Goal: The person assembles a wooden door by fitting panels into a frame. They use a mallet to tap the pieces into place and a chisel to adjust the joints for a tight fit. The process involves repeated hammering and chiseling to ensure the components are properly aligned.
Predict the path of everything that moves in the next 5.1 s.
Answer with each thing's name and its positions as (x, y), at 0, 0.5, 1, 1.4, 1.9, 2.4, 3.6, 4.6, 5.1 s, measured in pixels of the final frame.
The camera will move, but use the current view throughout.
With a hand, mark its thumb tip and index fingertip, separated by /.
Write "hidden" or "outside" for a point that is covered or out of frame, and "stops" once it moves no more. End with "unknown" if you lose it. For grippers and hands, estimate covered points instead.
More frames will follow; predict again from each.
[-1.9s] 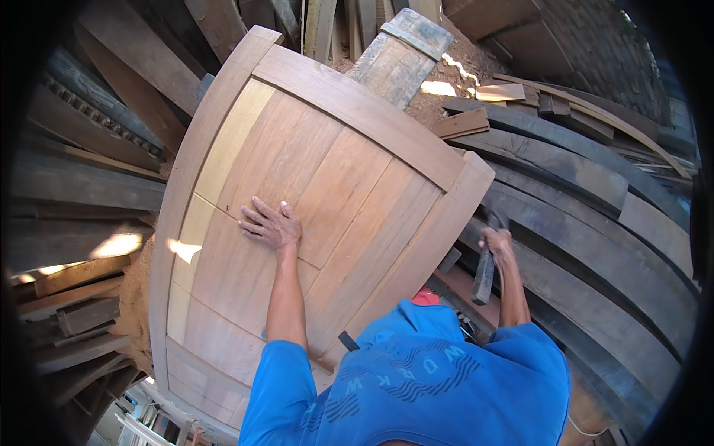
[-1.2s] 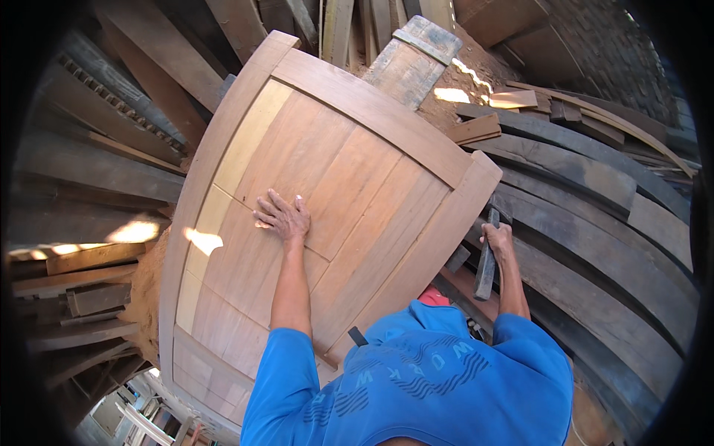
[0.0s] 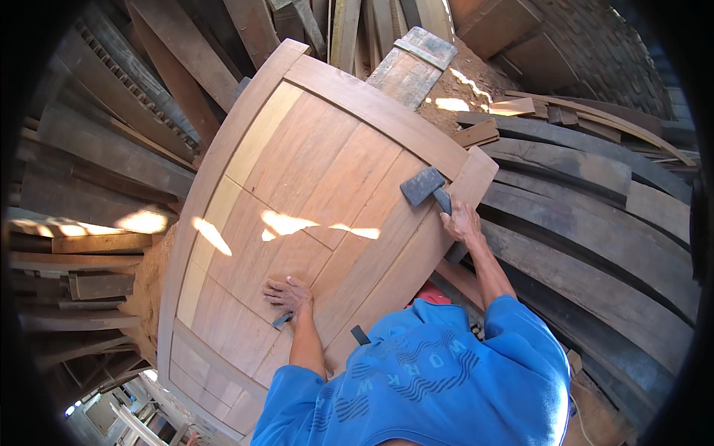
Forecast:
dark metal mallet with axe-like head: (438, 197) (436, 207) (401, 240) (358, 264) (372, 233) (373, 234) (377, 399) (380, 396) (348, 402)
small wooden-handled hammer: (286, 320) (286, 320) (286, 320) (286, 320) (286, 320) (286, 320) (286, 320) (286, 320) (297, 349)
right hand: (445, 215)/(450, 201) (445, 222)/(449, 209) (390, 240)/(388, 236) (346, 267)/(350, 263) (352, 239)/(362, 229) (354, 242)/(364, 232) (369, 380)/(370, 382) (376, 381)/(375, 384) (342, 403)/(346, 401)

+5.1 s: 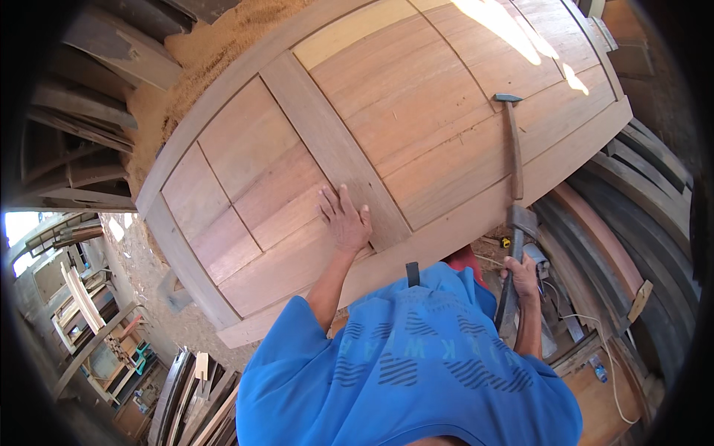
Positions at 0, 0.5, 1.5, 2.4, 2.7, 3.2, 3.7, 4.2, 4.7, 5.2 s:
dark metal mallet with axe-like head: (515, 256) (444, 246) (448, 245) (442, 246) (445, 243) (450, 209) (452, 204) (403, 172) (311, 172) (308, 163)
small wooden-handled hammer: (514, 143) (496, 124) stops
left hand: (364, 207)/(341, 185) (365, 207)/(342, 186) (363, 208)/(340, 186) (363, 208)/(340, 185) (363, 207)/(341, 185) (366, 208)/(343, 186) (367, 194)/(345, 175) (368, 194)/(348, 176) (378, 209)/(357, 189) (385, 213)/(353, 188)
right hand: (508, 256)/(508, 258) (440, 264)/(443, 254) (442, 261)/(446, 253) (438, 262)/(441, 253) (440, 258)/(443, 249) (443, 224)/(449, 219) (441, 217)/(447, 217) (396, 184)/(405, 164) (323, 187)/(315, 153) (314, 175)/(307, 139)

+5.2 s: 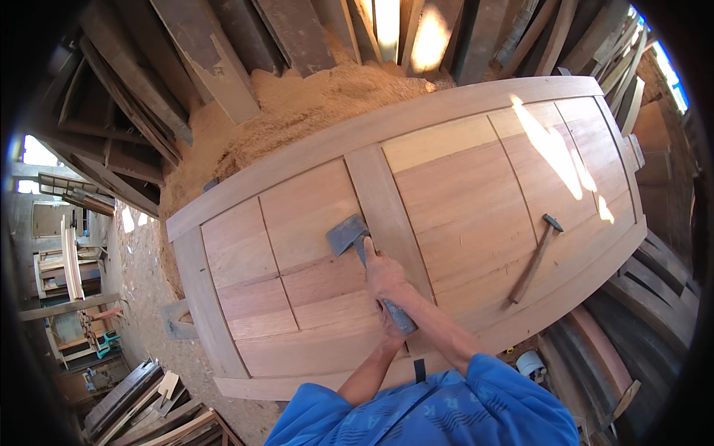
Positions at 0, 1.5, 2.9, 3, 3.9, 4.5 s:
dark metal mallet with axe-like head: (367, 261) (492, 271) (544, 235) (560, 222) (632, 292) (627, 291)
left hand: (419, 318)/(398, 291) (412, 271)/(384, 271) (428, 251)/(400, 245) (421, 250)/(393, 246) (515, 93)/(500, 69) (523, 101)/(501, 77)
right hand: (370, 275)/(372, 238) (485, 279)/(486, 276) (537, 236)/(537, 241) (552, 220)/(553, 225) (632, 284)/(630, 288) (626, 281)/(625, 284)

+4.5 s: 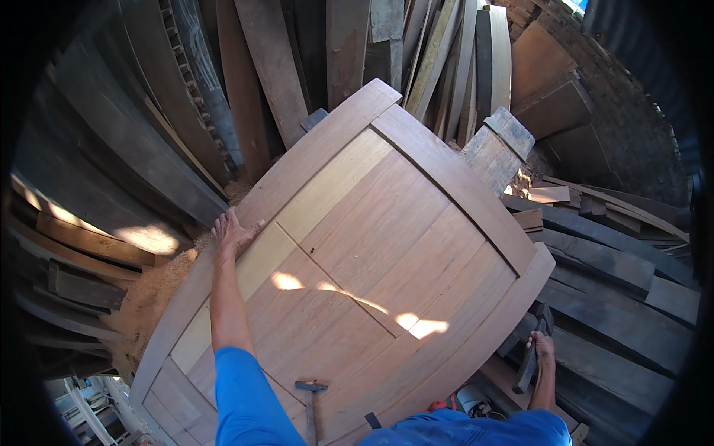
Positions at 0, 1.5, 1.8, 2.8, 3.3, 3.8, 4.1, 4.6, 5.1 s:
dark metal mallet with axe-like head: (534, 347) (464, 287) (463, 286) (411, 307) (410, 311) (390, 299) (382, 313) (377, 363) (370, 373)
left hand: (261, 225)/(231, 208) (302, 328)/(275, 319) (263, 377)/(248, 384) (245, 401)/(233, 407) (249, 398)/(235, 403) (278, 440)/(258, 443) (279, 437)/(258, 442) (254, 431)/(233, 425) (244, 428)/(224, 418)
right hand: (532, 333)/(531, 337) (454, 281)/(453, 290) (455, 272)/(456, 279) (392, 308)/(414, 286) (386, 309)/(405, 286) (378, 308)/(394, 290) (370, 319)/(382, 306) (361, 368)/(375, 353) (352, 375)/(377, 363)

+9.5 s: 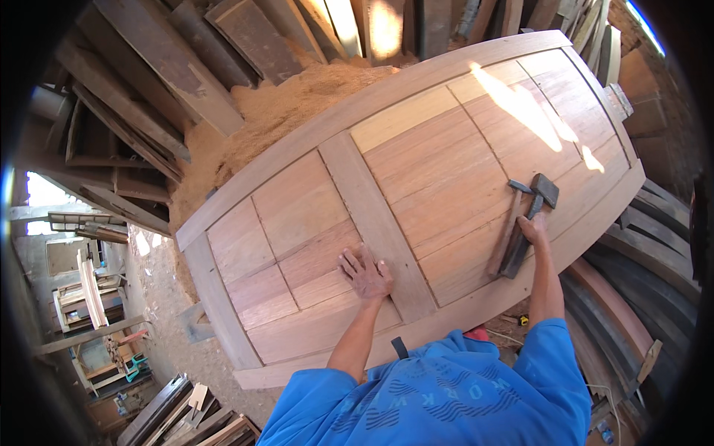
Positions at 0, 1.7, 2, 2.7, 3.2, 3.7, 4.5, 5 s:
dark-handled chisel: hidden hidden hidden hidden hidden (556, 346) (560, 354) (461, 254)
left hand: (380, 264)/(358, 246) (360, 253)/(340, 239) (345, 245)/(326, 231) (368, 248)/(348, 249) (358, 243)/(344, 244) (343, 246)/(336, 244) (373, 258)/(348, 261) (406, 272)/(380, 260)
right hand: (519, 216)/(529, 222) (513, 276)/(534, 271) (505, 281)/(533, 273) (548, 346)/(547, 348) (538, 360)/(539, 363) (553, 336)/(559, 337) (551, 364)/(549, 360) (461, 293)/(465, 263)

